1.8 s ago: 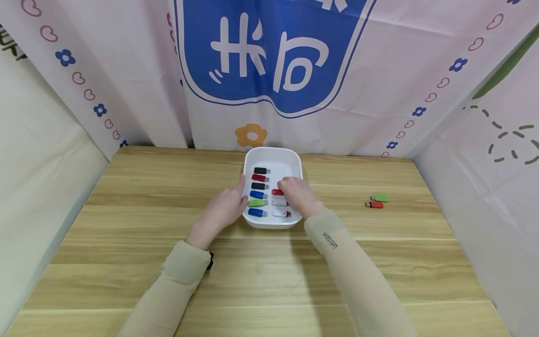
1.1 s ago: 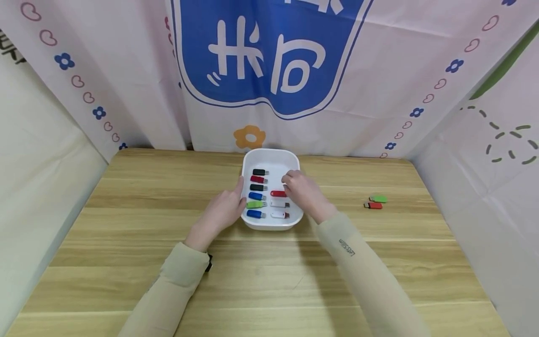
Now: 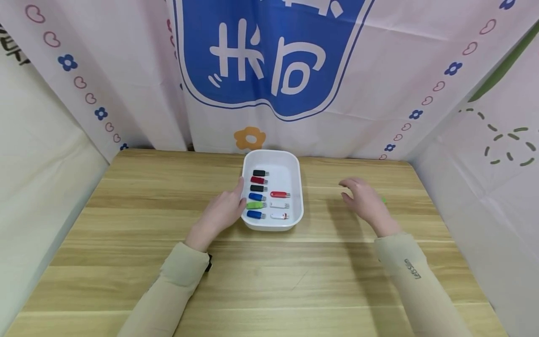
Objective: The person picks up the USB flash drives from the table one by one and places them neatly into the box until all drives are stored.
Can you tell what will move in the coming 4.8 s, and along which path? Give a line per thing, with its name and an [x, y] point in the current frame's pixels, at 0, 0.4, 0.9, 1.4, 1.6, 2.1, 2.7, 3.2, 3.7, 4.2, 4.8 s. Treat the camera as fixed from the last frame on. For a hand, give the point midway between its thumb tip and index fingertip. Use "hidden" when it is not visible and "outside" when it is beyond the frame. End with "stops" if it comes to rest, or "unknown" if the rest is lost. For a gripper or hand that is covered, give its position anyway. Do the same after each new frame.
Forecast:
red and black USB flash drive: [372, 206] [372, 206] [371, 206] [369, 206] [368, 206] [365, 207] [360, 206] [354, 198] [344, 191] [333, 185] [315, 179]
right hand: [334, 189] [360, 200] [363, 206] [359, 205] [358, 206] [353, 205] [353, 207] [346, 199] [339, 192] [328, 185] [309, 179]

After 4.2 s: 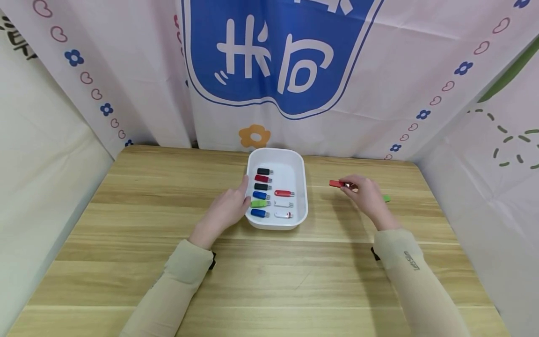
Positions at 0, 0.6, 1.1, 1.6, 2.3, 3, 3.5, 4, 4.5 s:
red and black USB flash drive: [339, 184] [320, 178] [305, 177] [293, 175] [282, 178] [282, 181] stops
right hand: [332, 184] [314, 179] [298, 179] [286, 177] [276, 180] [278, 183] [279, 184] [278, 184] [276, 180]

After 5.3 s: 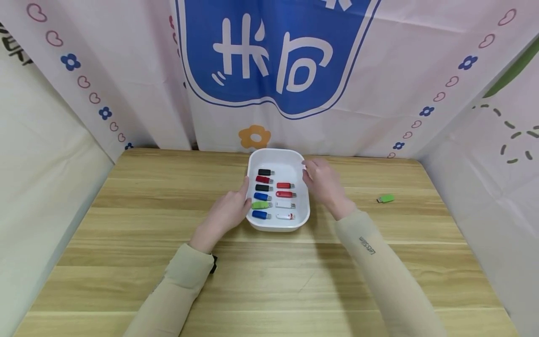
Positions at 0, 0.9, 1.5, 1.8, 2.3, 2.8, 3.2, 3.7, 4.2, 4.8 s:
green USB flash drive: [386, 198] [386, 197] [387, 196] [384, 195] [376, 196] [366, 194] [360, 184] [343, 173] [322, 169] [301, 167]
right hand: [297, 168] [378, 181] [379, 196] [378, 197] [370, 198] [360, 195] [354, 185] [337, 174] [317, 170] [297, 169]

